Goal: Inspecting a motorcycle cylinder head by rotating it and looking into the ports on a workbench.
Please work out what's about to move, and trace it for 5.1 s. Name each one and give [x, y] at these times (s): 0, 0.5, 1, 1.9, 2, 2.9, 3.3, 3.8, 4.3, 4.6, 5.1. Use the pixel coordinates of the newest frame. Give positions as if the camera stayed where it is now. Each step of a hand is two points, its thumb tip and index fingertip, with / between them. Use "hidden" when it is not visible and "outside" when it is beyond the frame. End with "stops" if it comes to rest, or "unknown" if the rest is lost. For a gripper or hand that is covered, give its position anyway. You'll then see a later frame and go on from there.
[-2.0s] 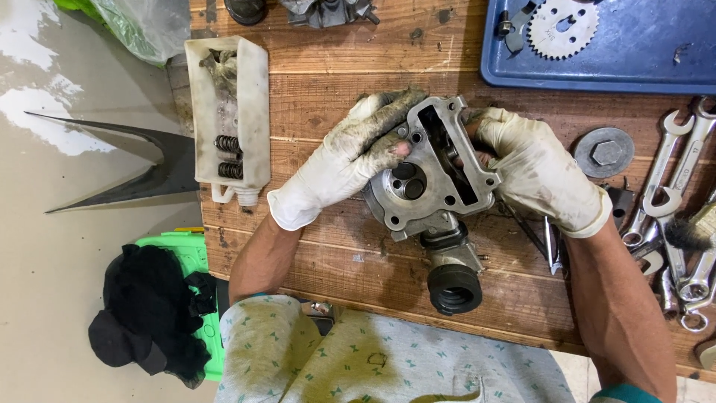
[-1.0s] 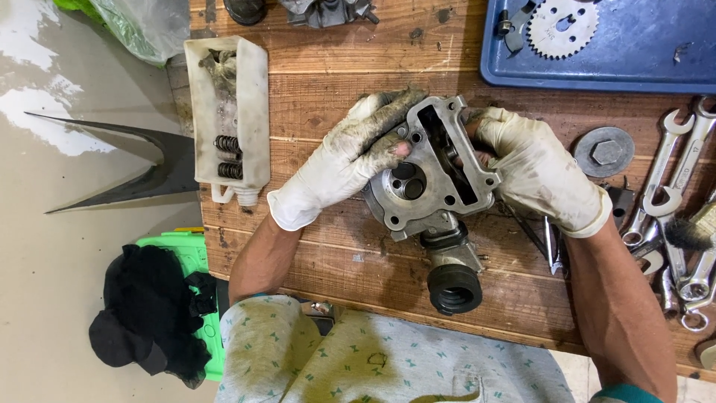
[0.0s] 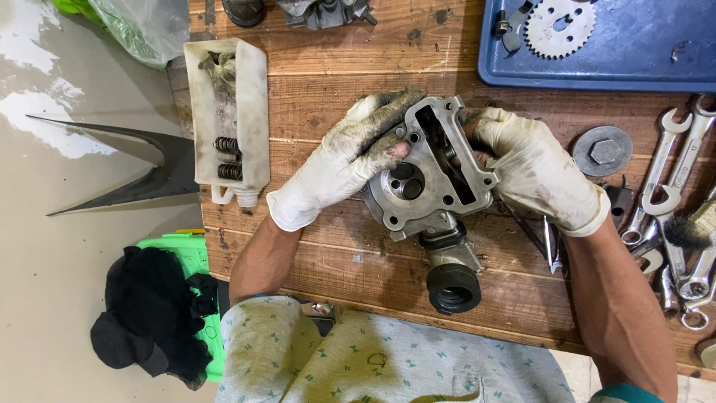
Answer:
left hand: [403, 150]/[416, 96] [404, 148]/[416, 98] [410, 175]/[415, 95] [411, 172]/[415, 97] [410, 173]/[415, 96] [411, 188]/[415, 95] [411, 189]/[416, 95] [411, 189]/[418, 95] [409, 177]/[417, 94] stops
right hand: [476, 152]/[463, 157] [473, 151]/[471, 159] [481, 151]/[451, 139] [457, 152]/[453, 147] [460, 151]/[453, 146] [458, 152]/[449, 145] [464, 155]/[447, 143] [459, 150]/[451, 142] [459, 157]/[448, 142] [455, 155]/[441, 141] [458, 130]/[457, 117]

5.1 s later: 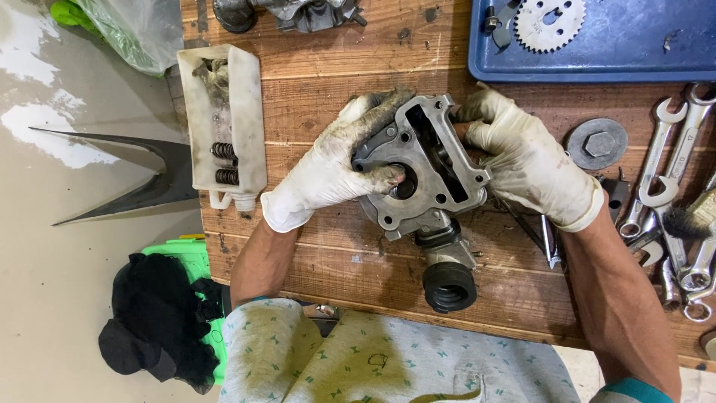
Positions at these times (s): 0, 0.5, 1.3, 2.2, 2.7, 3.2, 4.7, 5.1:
left hand: [402, 178]/[407, 95] [404, 178]/[409, 95] [407, 177]/[406, 97] [392, 150]/[406, 97] [392, 155]/[398, 98] [387, 171]/[378, 86] [386, 172]/[354, 81] [398, 241]/[434, 163]
right hand: [450, 129]/[448, 116] [456, 130]/[457, 114] [455, 140]/[447, 131] [453, 146]/[442, 129] [482, 124]/[481, 123] [493, 199]/[485, 171] [515, 283]/[514, 201] [520, 252]/[516, 184]

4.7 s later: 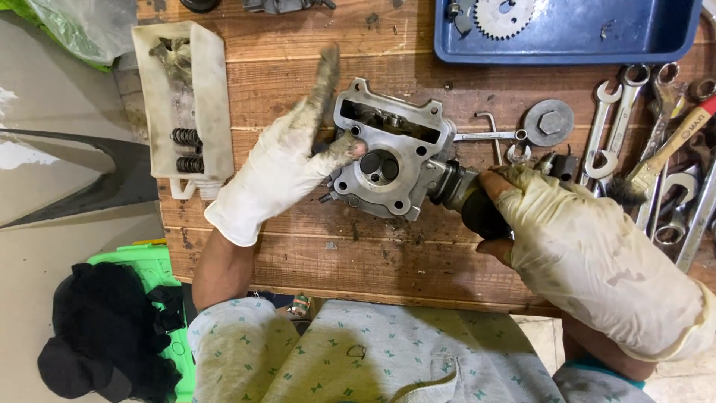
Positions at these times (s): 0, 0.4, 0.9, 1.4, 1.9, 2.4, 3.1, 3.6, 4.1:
metal cylinder head with black rubber intake: [397, 157] [396, 154] [400, 150] [403, 151] [404, 150] [409, 137] [408, 104] [406, 95] [408, 92]
left hand: [363, 145]/[330, 54] [374, 220]/[408, 139] [378, 201]/[413, 134] [389, 199]/[418, 132] [387, 200]/[422, 125] [394, 194]/[411, 94] [373, 152]/[393, 34] [369, 142]/[395, 26] [366, 142]/[395, 25]
right hand: [486, 249]/[484, 168] [490, 218]/[485, 153] [489, 212]/[483, 178] [482, 211]/[480, 168] [483, 222]/[482, 159] [500, 197]/[497, 125] [511, 126]/[517, 41] [509, 102]/[514, 25] [512, 102]/[518, 27]

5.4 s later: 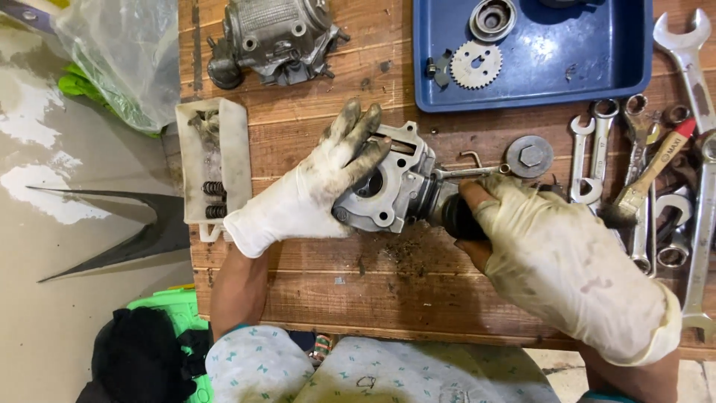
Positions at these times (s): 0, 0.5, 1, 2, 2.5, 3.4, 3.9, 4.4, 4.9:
metal cylinder head with black rubber intake: [388, 181] [389, 189] [392, 190] [388, 180] [379, 189] [364, 197] [346, 184] [325, 167] [312, 167]
left hand: [372, 225]/[389, 143] [375, 235]/[380, 155] [372, 262]/[388, 160] [392, 238]/[395, 139] [388, 255]/[378, 148] [343, 232]/[338, 136] [342, 232]/[336, 136] [293, 164]/[305, 154] [319, 182]/[305, 119]
right hand: [458, 238]/[461, 176] [483, 238]/[450, 196] [487, 238]/[463, 197] [436, 256]/[432, 192] [453, 272]/[419, 211] [438, 289]/[413, 227] [362, 264]/[365, 213] [280, 232]/[285, 178] [314, 172]/[292, 134]

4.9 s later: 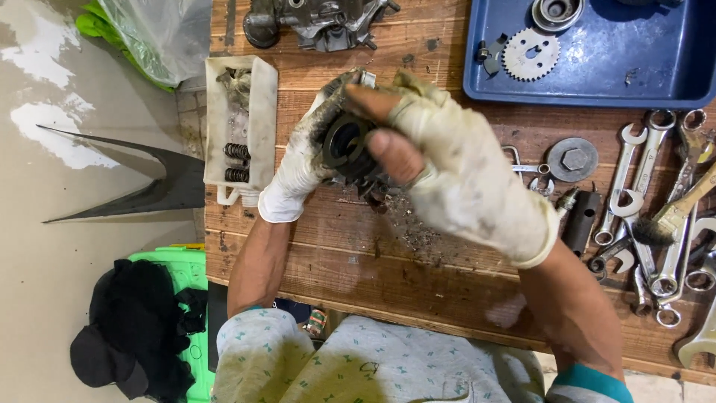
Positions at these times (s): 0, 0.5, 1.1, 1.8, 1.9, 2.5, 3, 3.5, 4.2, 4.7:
metal cylinder head with black rubber intake: [360, 140] [369, 132] [373, 139] [371, 130] stops
left hand: [359, 158]/[350, 89] [357, 156]/[353, 79] [351, 160]/[348, 75] [347, 154]/[353, 91] [346, 154]/[350, 96] unknown
right hand: [379, 144]/[350, 101] [384, 134]/[385, 70] [434, 135]/[435, 101] [428, 150]/[418, 136] [409, 163]/[410, 146] [418, 153]/[405, 141] [403, 156]/[403, 139] stops

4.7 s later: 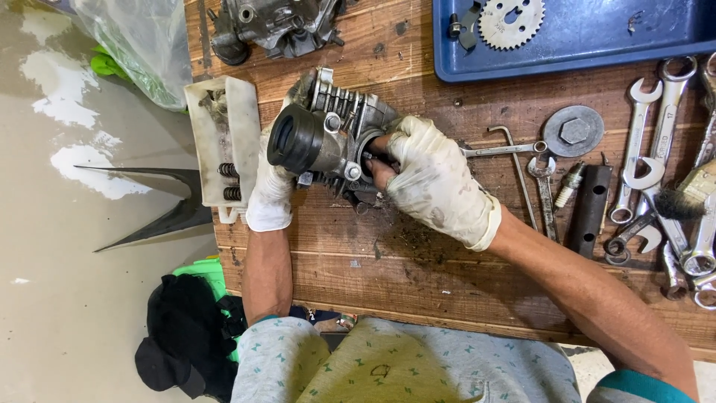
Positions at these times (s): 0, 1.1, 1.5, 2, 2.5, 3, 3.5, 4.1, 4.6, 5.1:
right hand: [374, 162]/[372, 149] [374, 165]/[375, 146] [369, 176]/[371, 146] [374, 163]/[371, 148] [375, 164]/[372, 147] [373, 162]/[370, 147] [374, 162]/[372, 149] [374, 162]/[373, 146] [375, 161]/[371, 145] [390, 179]/[391, 168]

